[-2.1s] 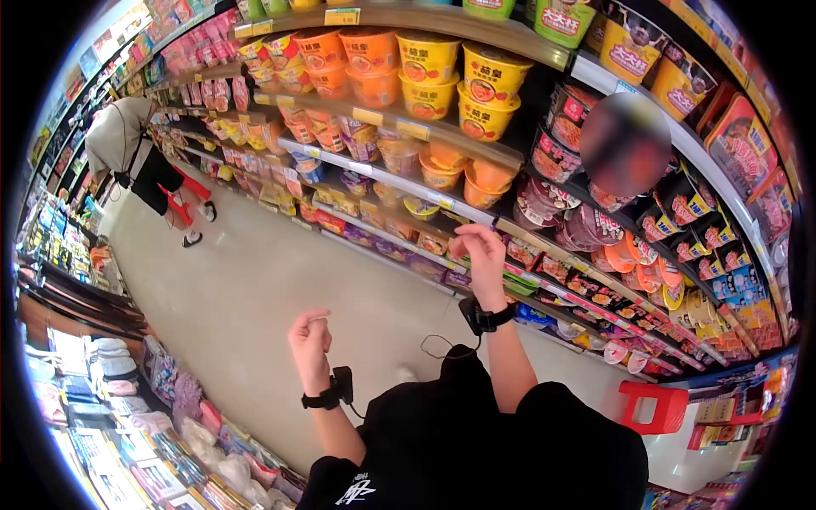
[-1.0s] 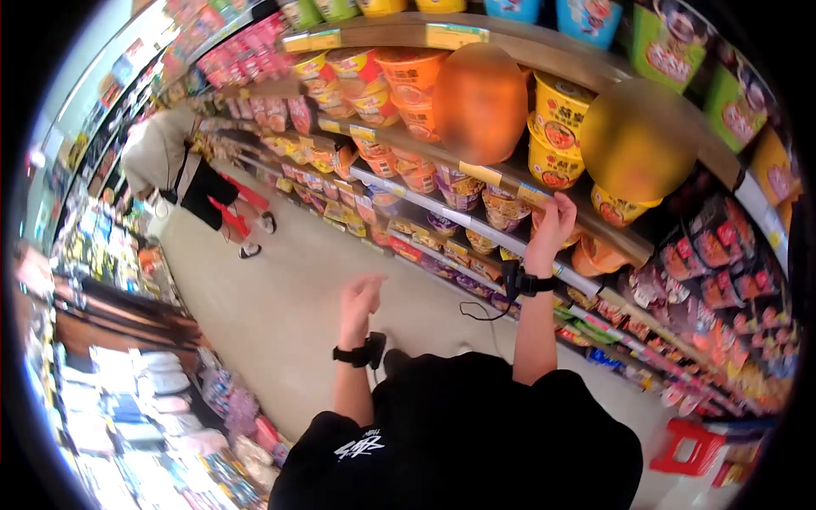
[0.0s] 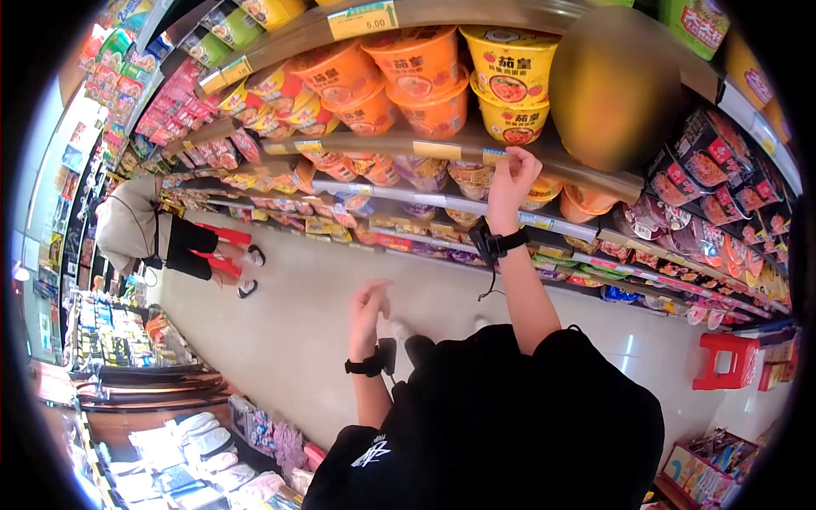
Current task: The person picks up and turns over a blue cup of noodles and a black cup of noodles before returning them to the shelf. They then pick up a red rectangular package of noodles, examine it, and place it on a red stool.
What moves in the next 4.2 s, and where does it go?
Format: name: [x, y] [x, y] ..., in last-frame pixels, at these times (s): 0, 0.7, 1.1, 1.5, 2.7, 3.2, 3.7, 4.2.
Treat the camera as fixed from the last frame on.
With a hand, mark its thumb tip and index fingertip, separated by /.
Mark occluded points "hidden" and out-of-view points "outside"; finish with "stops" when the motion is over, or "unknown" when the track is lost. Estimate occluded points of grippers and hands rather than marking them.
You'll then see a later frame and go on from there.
left hand: [383, 290]/[393, 285] [361, 268]/[372, 265] [346, 247]/[360, 249] [309, 220]/[312, 232] [236, 210]/[237, 222] [263, 217]/[266, 232] [259, 215]/[264, 227] [263, 213]/[267, 225]
right hand: [504, 162]/[509, 153] [506, 164]/[514, 153] [505, 162]/[513, 151] [477, 175]/[481, 170] [271, 213]/[287, 227] [303, 188]/[306, 200] [302, 179]/[305, 181] [311, 176]/[314, 174]

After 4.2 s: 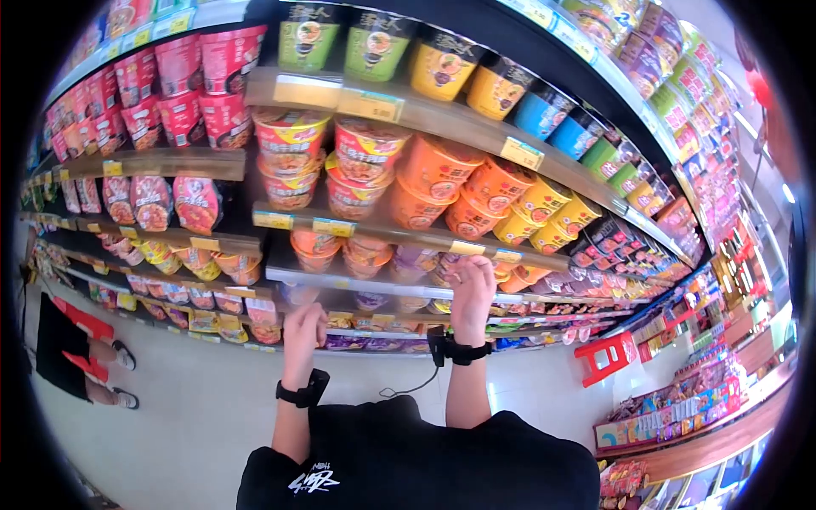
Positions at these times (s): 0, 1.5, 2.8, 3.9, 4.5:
left hand: [316, 303]/[324, 320] [327, 211]/[332, 218] [349, 172]/[328, 145] [317, 177]/[319, 170] [358, 221]/[367, 225]
right hand: [471, 263]/[473, 261] [518, 247]/[517, 246] [376, 184]/[402, 154] [394, 208]/[402, 196] [472, 269]/[474, 262]

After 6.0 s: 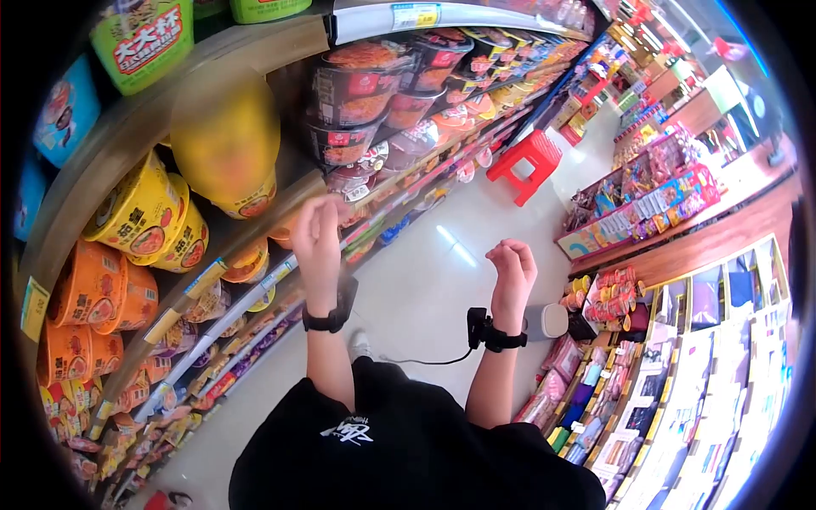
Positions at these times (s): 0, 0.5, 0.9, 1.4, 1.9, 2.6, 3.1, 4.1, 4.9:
left hand: [331, 205]/[340, 204] [348, 129]/[312, 103] [366, 108]/[321, 86] [397, 116]/[380, 108] [511, 109]/[506, 105] [556, 86]/[557, 88] [569, 80]/[569, 81] [572, 62]/[570, 62] [557, 70]/[554, 70]
right hand: [508, 248]/[504, 245] [462, 163]/[463, 148] [405, 108]/[423, 67] [468, 116]/[469, 89] [557, 125]/[556, 112] [579, 112]/[580, 107] [593, 102]/[593, 98] [595, 75]/[594, 73] [576, 61]/[575, 60]

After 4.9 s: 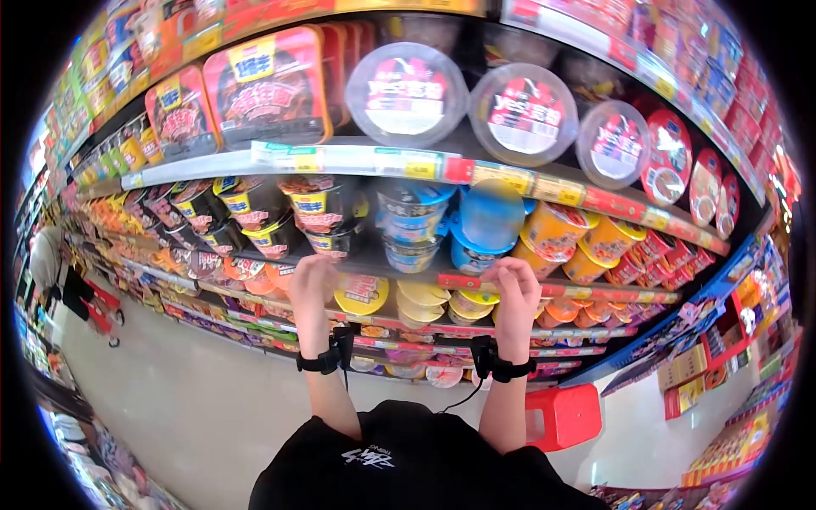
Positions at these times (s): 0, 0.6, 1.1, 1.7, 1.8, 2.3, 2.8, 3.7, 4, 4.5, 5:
red rectangular noodle package: [268, 92] [268, 92] [268, 92] [268, 92] [268, 92] [266, 97] [255, 103] [233, 119] [251, 199] [430, 415] [521, 445]
left hand: [320, 262]/[328, 261] [306, 263]/[313, 261] [297, 317]/[306, 314] [177, 200]/[190, 183] [167, 180]/[182, 161] [169, 146]/[191, 122] [188, 137]/[196, 115] [175, 131]/[179, 116] [176, 204]/[174, 190] [383, 381]/[386, 373] [506, 416]/[507, 408]
right hand: [503, 269]/[500, 266] [438, 285]/[434, 284] [467, 355]/[464, 353] [328, 274]/[330, 266] [295, 200]/[299, 186] [305, 66]/[328, 44] [267, 58]/[274, 42] [201, 85]/[217, 50] [233, 192]/[267, 146] [483, 443]/[502, 429] [561, 487]/[572, 472]

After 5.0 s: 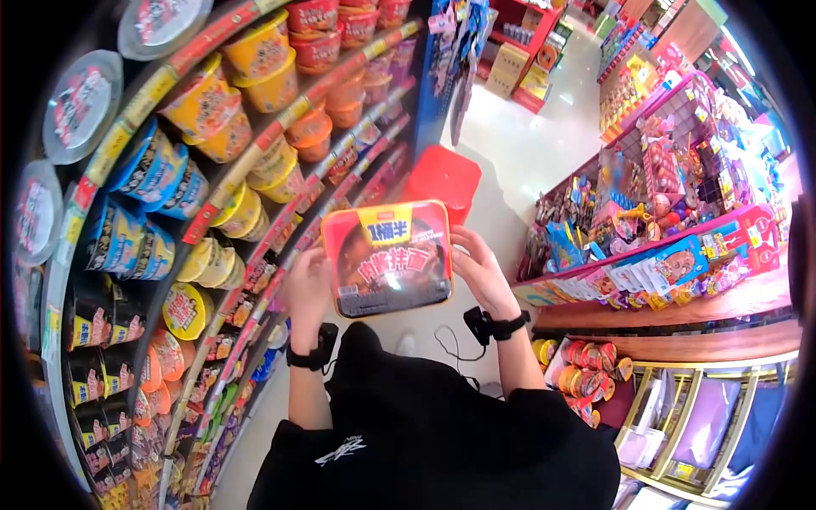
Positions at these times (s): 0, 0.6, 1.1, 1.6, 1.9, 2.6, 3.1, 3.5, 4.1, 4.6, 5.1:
red rectangular noodle package: [389, 259] [433, 186] [428, 180] [427, 187] [434, 172] stops
left hand: [328, 262]/[324, 255] [393, 176]/[391, 176] [414, 177]/[413, 179] [424, 181]/[426, 184] [425, 183]/[422, 187] [369, 343]/[369, 342] [345, 465]/[343, 458] [271, 505]/[268, 500] [114, 490]/[111, 484] unknown
right hand: [453, 256]/[451, 232] [465, 164]/[465, 160] [451, 143]/[451, 146] [446, 149]/[446, 152] [462, 145]/[459, 147] [415, 161]/[407, 161] [317, 305]/[310, 306] [217, 324]/[215, 325] [107, 422]/[94, 419] unknown

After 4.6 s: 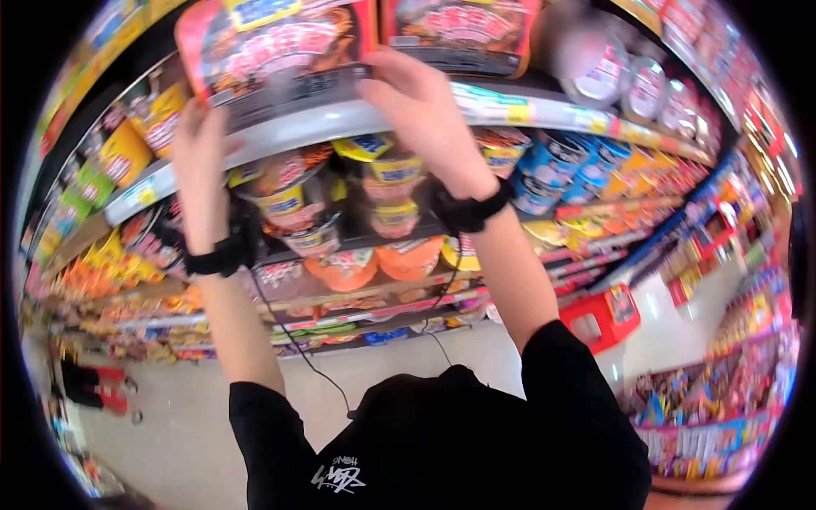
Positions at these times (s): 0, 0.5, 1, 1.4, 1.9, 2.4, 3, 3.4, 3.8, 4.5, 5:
red rectangular noodle package: [281, 54] [310, 31] [366, 191] [499, 312] [623, 367] [645, 327] [662, 293] [642, 320] [630, 300] stops
left hand: [222, 106]/[209, 97] [213, 81]/[204, 74] [269, 306]/[255, 286] [471, 377]/[460, 360] [604, 408]/[597, 396] [630, 350]/[623, 343] [652, 307]/[648, 296] [637, 328]/[633, 323] [622, 315]/[620, 309] [584, 329]/[582, 327] [501, 344]/[499, 342]
right hand: [360, 91]/[369, 67] [393, 53]/[398, 48] [465, 248]/[468, 213] [551, 314]/[551, 305] [645, 365]/[643, 361] [664, 330]/[663, 329] [680, 296]/[677, 297] [655, 314]/[654, 316] [645, 296]/[642, 295] [639, 319]/[633, 321] [619, 312]/[616, 313]

